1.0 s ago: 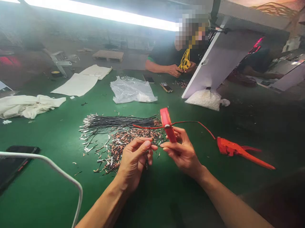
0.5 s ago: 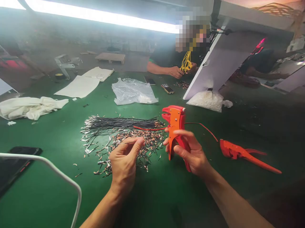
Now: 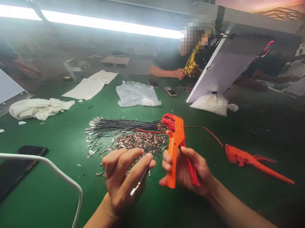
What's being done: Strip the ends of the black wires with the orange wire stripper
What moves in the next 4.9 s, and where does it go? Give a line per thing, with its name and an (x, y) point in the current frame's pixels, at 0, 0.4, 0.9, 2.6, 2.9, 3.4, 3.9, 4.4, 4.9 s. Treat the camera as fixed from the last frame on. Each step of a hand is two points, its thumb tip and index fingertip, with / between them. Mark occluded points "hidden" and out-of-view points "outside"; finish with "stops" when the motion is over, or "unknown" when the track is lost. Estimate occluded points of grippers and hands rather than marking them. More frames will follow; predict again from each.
orange wire stripper: (177, 139) (176, 143) (172, 150) (169, 155) (172, 154) (169, 152) (167, 155) (166, 160) (166, 162)
short black wire: (142, 177) (148, 182) (148, 179) hidden (162, 194) (159, 184) (130, 138) (136, 139) (139, 142)
right hand: (182, 149)/(172, 153) (178, 171)/(165, 158) (174, 180)/(160, 170) (176, 185)/(161, 179) (173, 181)/(165, 181) (171, 171)/(164, 177) (173, 182)/(155, 176) (171, 191)/(155, 183) (170, 193)/(155, 184)

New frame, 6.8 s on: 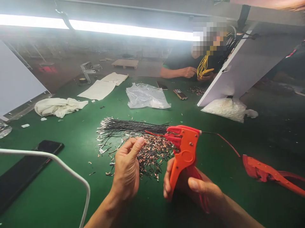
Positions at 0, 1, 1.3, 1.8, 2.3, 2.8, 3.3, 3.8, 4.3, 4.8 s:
orange wire stripper: (186, 156) (194, 138) (193, 137) (184, 134) (190, 127) (185, 134) (185, 145) (185, 149) (180, 155) (180, 158)
short black wire: (140, 142) (170, 157) (176, 172) (176, 172) (183, 188) (152, 149) (162, 168) (164, 178) (170, 181) (170, 180)
left hand: (146, 139)/(145, 144) (169, 154)/(169, 158) (176, 167)/(182, 169) (170, 167)/(180, 167) (174, 172)/(183, 178) (160, 151)/(159, 156) (155, 158)/(162, 158) (162, 166)/(169, 162) (165, 168)/(169, 166) (167, 171)/(169, 165)
right hand: (190, 181)/(170, 171) (183, 161)/(177, 160) (183, 159)/(178, 160) (180, 154)/(175, 155) (182, 148)/(177, 148) (183, 154)/(174, 154) (189, 167)/(180, 145) (192, 186)/(175, 173) (186, 190)/(170, 175) (185, 196)/(169, 183)

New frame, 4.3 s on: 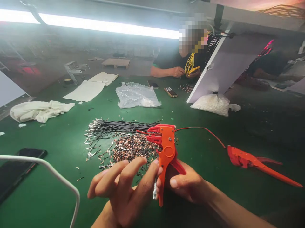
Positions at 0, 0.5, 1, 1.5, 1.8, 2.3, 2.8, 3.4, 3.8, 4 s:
orange wire stripper: (168, 152) (168, 155) (166, 156) (165, 159) (167, 156) (167, 154) (176, 142) (176, 142) (175, 142) (173, 143)
short black wire: (156, 178) (157, 177) (134, 157) (150, 168) (154, 168) (151, 168) (155, 159) (165, 164) (159, 157) (155, 154)
left hand: (151, 166)/(156, 164) (154, 169)/(156, 163) (137, 151)/(144, 154) (148, 160)/(156, 163) (152, 164)/(156, 165) (149, 160)/(154, 164) (158, 160)/(161, 167) (163, 162)/(169, 165) (159, 159)/(161, 165) (157, 158)/(157, 160)
right hand: (173, 185)/(158, 173) (172, 191)/(157, 180) (172, 194)/(154, 174) (170, 198)/(156, 182) (166, 189)/(161, 184) (162, 173)/(164, 178) (168, 164)/(164, 155) (169, 165)/(166, 156) (166, 168)/(164, 162) (167, 168)/(165, 164)

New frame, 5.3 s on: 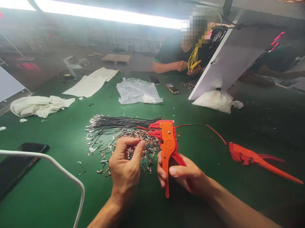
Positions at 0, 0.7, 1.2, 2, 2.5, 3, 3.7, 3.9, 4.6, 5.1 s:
orange wire stripper: (169, 145) (182, 135) (191, 133) (176, 136) (175, 147) (168, 158) (169, 159) (169, 159) (173, 161) (174, 152)
short black wire: (142, 140) (166, 154) (170, 156) (185, 171) (140, 150) (136, 143) (140, 138) (141, 139) (141, 142) (145, 142)
left hand: (144, 143)/(140, 142) (165, 156)/(166, 157) (163, 159)/(170, 159) (175, 180)/(183, 177) (138, 153)/(143, 152) (132, 148)/(136, 140) (131, 141)/(137, 139) (132, 141)/(138, 139) (136, 142)/(140, 145) (142, 141)/(144, 147)
right hand: (172, 173)/(161, 164) (172, 154)/(169, 145) (175, 150)/(174, 143) (179, 171)/(165, 144) (173, 177)/(161, 154) (161, 184)/(153, 170) (161, 187)/(152, 175) (161, 188)/(153, 178) (167, 191)/(165, 187) (170, 171)/(168, 175)

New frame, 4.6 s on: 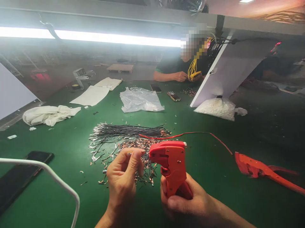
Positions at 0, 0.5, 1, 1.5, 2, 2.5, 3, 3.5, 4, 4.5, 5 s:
orange wire stripper: (175, 172) (177, 163) (173, 161) (175, 164) (186, 141) (174, 140) (172, 140) (169, 137) (179, 130) (177, 136) (176, 146)
short black wire: (143, 152) (147, 153) (141, 150) (144, 153) (161, 162) (165, 162) (169, 166) (168, 163) (172, 174) (166, 161) (155, 154)
left hand: (138, 152)/(142, 155) (144, 152)/(146, 157) (139, 154)/(139, 152) (139, 152)/(142, 158) (156, 165)/(161, 169) (160, 166)/(165, 170) (165, 170)/(166, 185) (164, 167)/(167, 185) (165, 172)/(167, 190) (161, 164)/(166, 165) (150, 158)/(156, 158)
right hand: (169, 206)/(167, 202) (172, 184)/(171, 188) (179, 187)/(163, 179) (182, 194)/(165, 184) (177, 157)/(188, 135) (175, 160)/(166, 157) (172, 160)/(166, 160) (171, 155)/(166, 156) (177, 147)/(172, 147) (178, 150)/(173, 153) (180, 164)/(170, 149)

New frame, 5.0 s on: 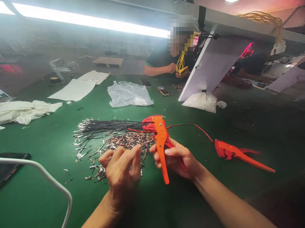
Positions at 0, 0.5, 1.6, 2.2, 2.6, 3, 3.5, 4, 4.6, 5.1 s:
orange wire stripper: (162, 137) (159, 148) (161, 149) (158, 151) (157, 151) (165, 140) (175, 129) (168, 135) (159, 145) (159, 146)
short black wire: (142, 146) (140, 146) (149, 150) (148, 153) (148, 153) (136, 149) (145, 151) (143, 150) hidden hidden
left hand: (137, 150)/(142, 149) (135, 149)/(139, 149) (143, 152)/(149, 154) (143, 156)/(148, 163) (142, 157)/(149, 164) (134, 152)/(137, 156) (142, 153)/(144, 159) (141, 154)/(143, 157) (136, 151)/(141, 148) (137, 151)/(140, 148)
right hand: (165, 153)/(156, 141) (172, 166)/(151, 163) (167, 166)/(157, 168) (163, 164)/(155, 170) (161, 161)/(153, 170) (170, 158)/(155, 149) (175, 145)/(162, 140) (162, 148)/(161, 157) (158, 165)/(149, 163) (162, 174)/(148, 162)

